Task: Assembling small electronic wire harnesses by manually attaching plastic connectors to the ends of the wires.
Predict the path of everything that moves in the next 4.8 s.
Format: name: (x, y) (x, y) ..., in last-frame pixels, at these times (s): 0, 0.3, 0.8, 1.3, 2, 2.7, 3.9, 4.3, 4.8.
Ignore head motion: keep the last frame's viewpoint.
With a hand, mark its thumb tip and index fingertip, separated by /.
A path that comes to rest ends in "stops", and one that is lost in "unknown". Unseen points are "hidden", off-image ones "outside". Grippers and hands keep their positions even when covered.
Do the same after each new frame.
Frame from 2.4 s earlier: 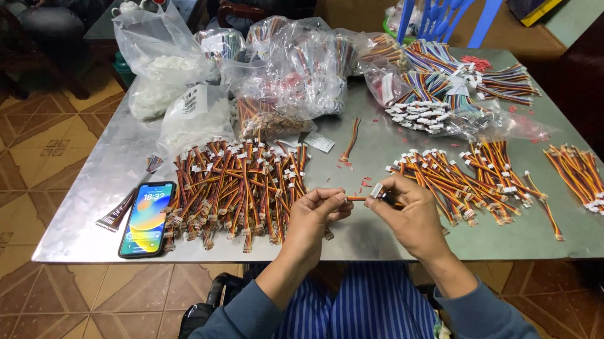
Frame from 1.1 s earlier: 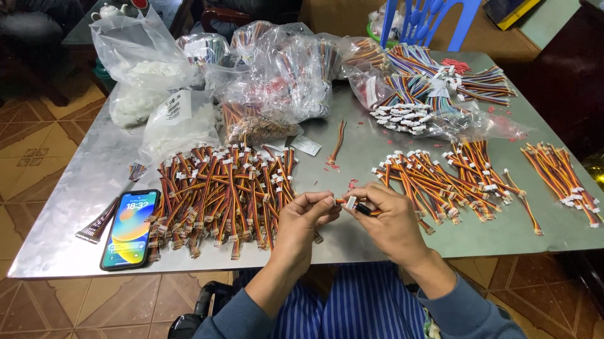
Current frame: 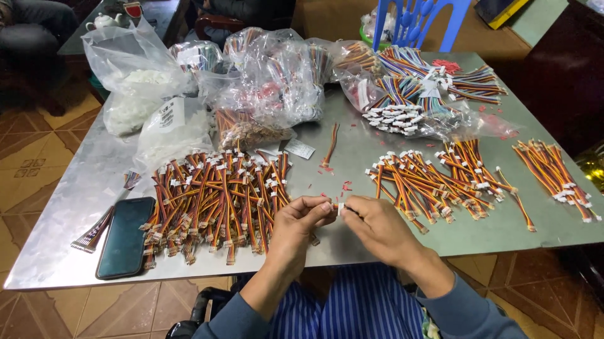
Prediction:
black tool with white connector tip: (343, 209) (342, 210) (350, 209) (369, 173) (387, 187) (353, 188) (354, 216) (360, 212) (357, 220)
orange multicolored wire harness: (354, 207) (363, 200) (333, 208) (318, 225) (294, 248) (294, 248) hidden hidden hidden
orange multicolored wire harness: hidden hidden hidden (366, 197) (383, 210) (321, 165) (360, 213) (363, 211) (353, 186)
left hand: (330, 207)/(329, 202) (339, 209)/(337, 204) (312, 199)/(311, 191) (323, 214)/(314, 219) (315, 205)/(323, 181) (283, 180)/(285, 174) (331, 205)/(330, 198) (335, 207)/(336, 201) (314, 198)/(316, 194)
right hand: (345, 210)/(353, 226) (341, 213)/(352, 228) (337, 219)/(343, 226) (359, 183)/(360, 179) (375, 199)/(379, 206) (343, 196)/(345, 194) (349, 212)/(339, 203) (345, 210)/(340, 201) (354, 217)/(345, 209)

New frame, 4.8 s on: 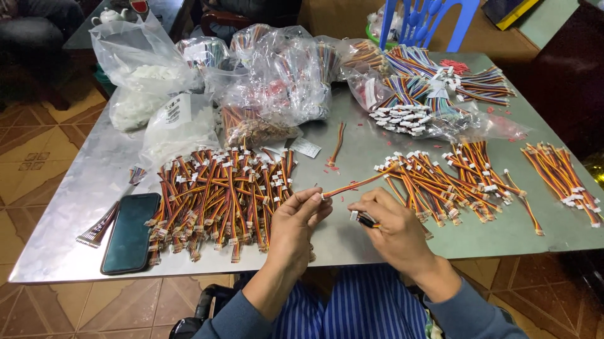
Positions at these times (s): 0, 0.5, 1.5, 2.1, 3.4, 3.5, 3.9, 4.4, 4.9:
black tool with white connector tip: (362, 218) (367, 206) (368, 207) (364, 213) (360, 211) (360, 209) (381, 196) (357, 204) (381, 213)
orange multicolored wire harness: (359, 185) (349, 208) (365, 228) (374, 216) (372, 217) (373, 215) (350, 200) (357, 181) (371, 189)
left hand: (319, 196)/(321, 192) (338, 202)/(341, 196) (348, 213)/(350, 199) (350, 214)/(354, 201) (350, 217)/(351, 201) (349, 215)/(349, 201) (310, 194)/(312, 185) (319, 199)/(321, 191) (327, 206)/(327, 199)
right hand: (359, 216)/(350, 208) (355, 216)/(357, 214) (356, 214)/(357, 222) (354, 221)/(358, 199) (355, 219)/(360, 196) (356, 218)/(361, 194) (367, 206)/(372, 200) (355, 210)/(352, 202) (357, 212)/(352, 206)

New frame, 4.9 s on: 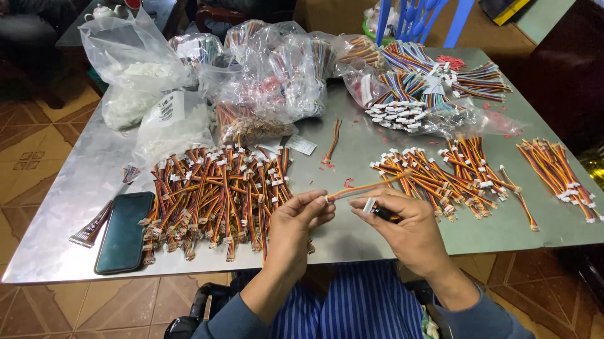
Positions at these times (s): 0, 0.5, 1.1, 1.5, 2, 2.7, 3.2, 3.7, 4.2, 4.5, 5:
black tool with white connector tip: (377, 210) (363, 211) (364, 209) (363, 204) (350, 209) (336, 214) (420, 170) (371, 193) (347, 192) (345, 199) (417, 178)
orange multicolored wire harness: (368, 186) (364, 205) (364, 213) (347, 207) (368, 207) (328, 226) (301, 228) stops
orange multicolored wire harness: hidden hidden hidden hidden hidden hidden hidden (359, 203) (341, 201) (340, 205) (367, 206)
left hand: (324, 203)/(324, 197) (337, 205)/(337, 198) (341, 209)/(342, 202) (336, 206)/(338, 198) (343, 211)/(346, 205) (314, 198)/(315, 184) (293, 182)/(296, 164) (335, 209)/(345, 184) (313, 191)/(316, 188) (320, 196)/(317, 191) (325, 193)/(322, 190)
right hand: (354, 209)/(349, 203) (355, 215)/(351, 199) (344, 213)/(358, 217) (355, 207)/(368, 222) (351, 214)/(369, 226) (320, 221)/(326, 225) (409, 181)/(420, 175) (366, 205)/(361, 204) (338, 200)/(338, 197) (353, 202)/(346, 196) (400, 181)/(394, 176)

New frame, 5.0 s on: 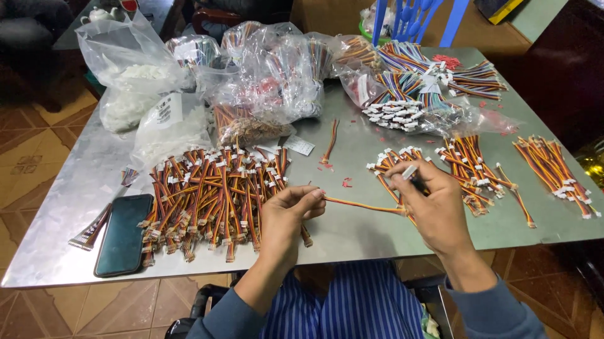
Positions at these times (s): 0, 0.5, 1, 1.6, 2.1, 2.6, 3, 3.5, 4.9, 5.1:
black tool with white connector tip: (414, 177) (397, 200) (358, 214) (362, 214) (357, 211) (353, 211) (364, 205) (367, 231) (417, 177) (419, 170)
orange multicolored wire harness: (365, 205) (367, 203) (366, 217) (365, 213) (350, 210) (350, 212) (348, 210) (283, 198) hidden hidden
left hand: (323, 193)/(320, 190) (324, 200)/(324, 196) (338, 207)/(340, 201) (339, 207)/(342, 201) (338, 207)/(338, 200) (343, 209)/(344, 204) (337, 208)/(338, 201) (261, 161)/(269, 158) (300, 219)/(290, 209) (328, 213)/(331, 202)
right hand: (397, 180)/(391, 175) (376, 201)/(375, 183) (353, 215)/(344, 202) (341, 214)/(343, 204) (352, 212)/(373, 226) (353, 211)/(375, 227) (348, 212)/(363, 215) (352, 243)/(359, 238) (410, 185)/(412, 190) (412, 182)/(420, 180)

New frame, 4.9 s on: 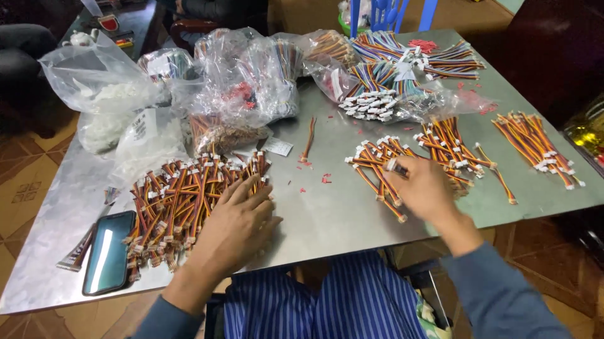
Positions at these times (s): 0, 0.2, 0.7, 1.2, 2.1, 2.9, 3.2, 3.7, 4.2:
black tool with white connector tip: (397, 167) (401, 160) (366, 190) (318, 181) (370, 190) (338, 213) (337, 209) (329, 209) (342, 194)
orange multicolored wire harness: hidden hidden (336, 194) (279, 155) (339, 180) (338, 212) (335, 210) (349, 195) (323, 204)
left hand: (282, 221)/(273, 212) (308, 213)/(309, 201) (311, 200)/(309, 188) (264, 186)/(263, 177) (306, 201)/(307, 193) (322, 209)/(324, 202) (318, 209)/(319, 203) (318, 210)/(319, 203) (310, 206)/(311, 197)
right hand: (391, 175)/(394, 180) (394, 173)/(402, 170) (363, 197)/(356, 191) (307, 193)/(312, 186) (350, 194)/(346, 190) (328, 213)/(319, 204) (319, 216)/(315, 202) (331, 210)/(351, 221) (325, 206)/(340, 202)

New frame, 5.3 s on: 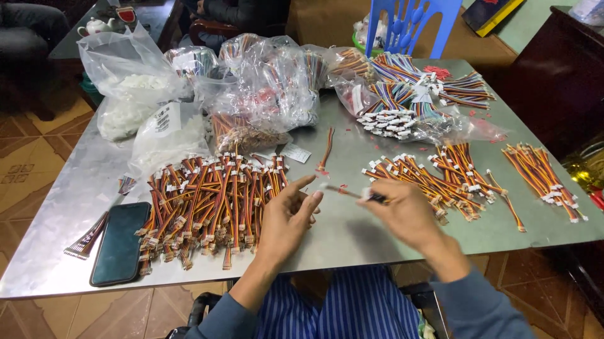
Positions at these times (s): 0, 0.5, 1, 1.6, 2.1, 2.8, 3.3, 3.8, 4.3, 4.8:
black tool with white connector tip: (373, 196) (326, 191) (371, 212) (378, 214) (363, 224) (353, 221) (348, 222) (371, 213) (370, 198) (410, 174)
orange multicolored wire harness: (352, 194) (307, 174) (327, 178) (356, 212) (369, 225) (350, 221) (347, 224) (353, 223) (313, 228) (295, 207)
left hand: (320, 195)/(314, 178) (269, 177)/(278, 172) (315, 200)/(313, 193) (334, 216)/(337, 207) (343, 222)/(343, 218) (339, 220)/(339, 215) (342, 224)/(343, 220) (335, 218)/(330, 206) (286, 193)/(288, 185) (280, 185)/(287, 172)
right hand: (363, 204)/(362, 201) (320, 198)/(323, 193) (358, 215)/(352, 206) (356, 217)/(354, 211) (347, 230)/(347, 223) (352, 222)/(372, 238) (349, 226)/(365, 240) (354, 223)/(383, 228) (351, 208)/(359, 209) (400, 184)/(412, 194)

